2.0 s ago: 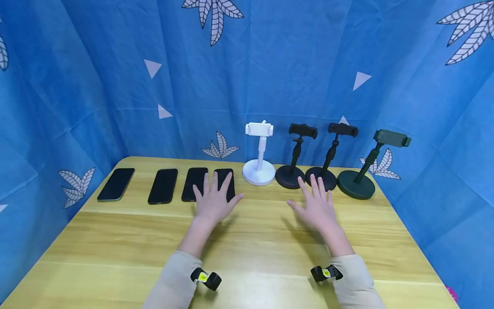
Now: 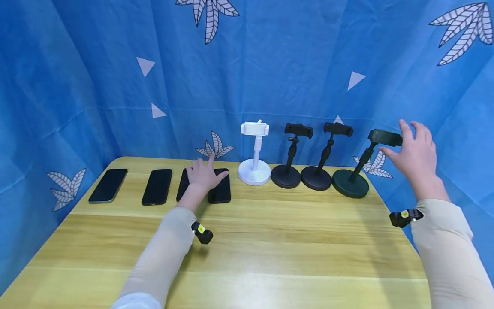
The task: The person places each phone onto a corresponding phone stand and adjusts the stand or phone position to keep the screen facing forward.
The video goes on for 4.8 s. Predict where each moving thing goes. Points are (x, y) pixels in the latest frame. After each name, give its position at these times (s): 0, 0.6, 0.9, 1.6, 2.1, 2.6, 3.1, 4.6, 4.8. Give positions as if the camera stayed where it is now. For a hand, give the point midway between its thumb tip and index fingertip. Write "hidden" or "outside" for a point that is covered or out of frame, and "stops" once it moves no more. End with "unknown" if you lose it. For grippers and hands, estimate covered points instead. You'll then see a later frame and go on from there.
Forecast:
black smartphone: (220, 186) (220, 186) (221, 185) (221, 185) (222, 182) (222, 181) (224, 180) (252, 170) (258, 167)
left hand: (222, 162) (225, 169) (226, 171) (227, 171) (227, 165) (227, 164) (231, 163) (259, 154) (265, 151)
right hand: (392, 133) (385, 137) (384, 138) (383, 138) (383, 138) (383, 138) (383, 138) (394, 140) (395, 140)

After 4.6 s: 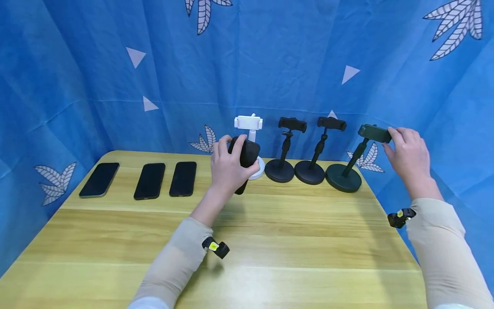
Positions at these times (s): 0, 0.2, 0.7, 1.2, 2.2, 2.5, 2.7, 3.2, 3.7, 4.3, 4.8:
black smartphone: (244, 164) (249, 161) (265, 156) (279, 153) (317, 144) (325, 143) (331, 141) (344, 138) (357, 135) (377, 131) (383, 131)
left hand: (253, 148) (258, 146) (275, 141) (290, 138) (327, 131) (334, 129) (341, 127) (354, 125) (369, 121) (389, 115) (394, 114)

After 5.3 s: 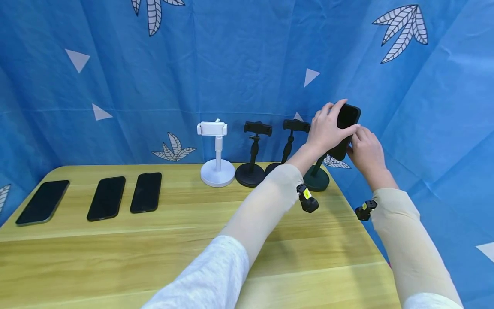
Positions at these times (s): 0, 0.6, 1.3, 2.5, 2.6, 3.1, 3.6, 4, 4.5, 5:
left hand: (353, 113) (350, 111) (349, 114) (351, 114) (351, 114) (351, 114) (353, 115) (346, 116) (336, 125) (318, 128)
right hand: (351, 137) (349, 138) (352, 142) (352, 141) (352, 141) (354, 142) (354, 143) (353, 142) (355, 144) (352, 148)

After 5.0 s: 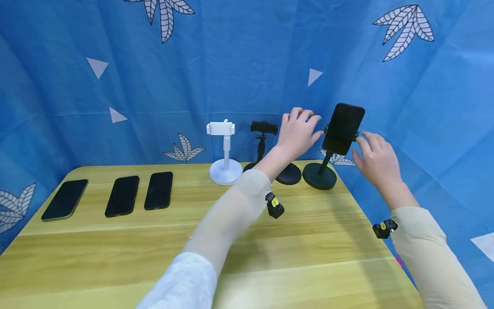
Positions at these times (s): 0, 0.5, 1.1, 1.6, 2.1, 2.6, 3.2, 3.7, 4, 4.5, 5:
left hand: (322, 126) (297, 134) (262, 152) (222, 155) (179, 154) (167, 168) (164, 175) (163, 179) (163, 181) (162, 178) (162, 172)
right hand: (356, 145) (351, 148) (336, 149) (318, 147) (307, 134) (307, 127) (307, 124) (307, 123) (306, 125) stops

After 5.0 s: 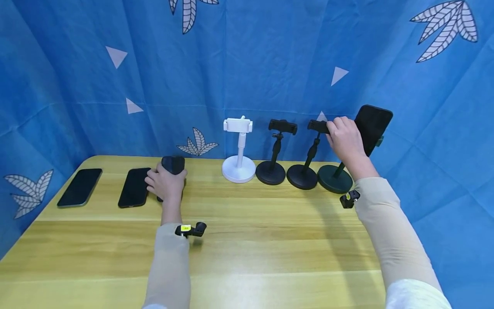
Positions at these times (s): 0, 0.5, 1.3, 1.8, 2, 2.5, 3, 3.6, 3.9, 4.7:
black smartphone: (171, 179) (170, 174) (169, 165) (168, 161) (169, 158) (174, 157) (186, 156) (202, 157) (207, 157) (226, 152)
left hand: (175, 166) (173, 159) (171, 150) (170, 145) (171, 144) (176, 142) (190, 140) (207, 142) (213, 141) (232, 136)

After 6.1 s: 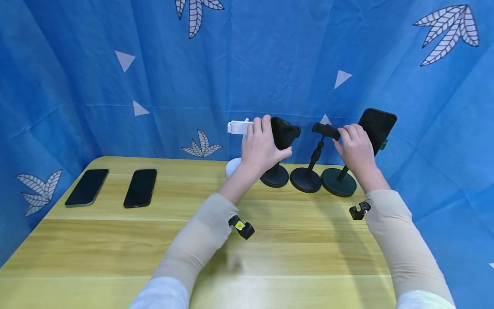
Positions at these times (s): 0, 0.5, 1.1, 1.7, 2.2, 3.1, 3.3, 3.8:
black smartphone: (278, 144) (296, 142) (314, 139) (322, 134) (324, 130) (329, 129) stops
left hand: (282, 133) (302, 131) (318, 129) (326, 122) (328, 119) (333, 115) stops

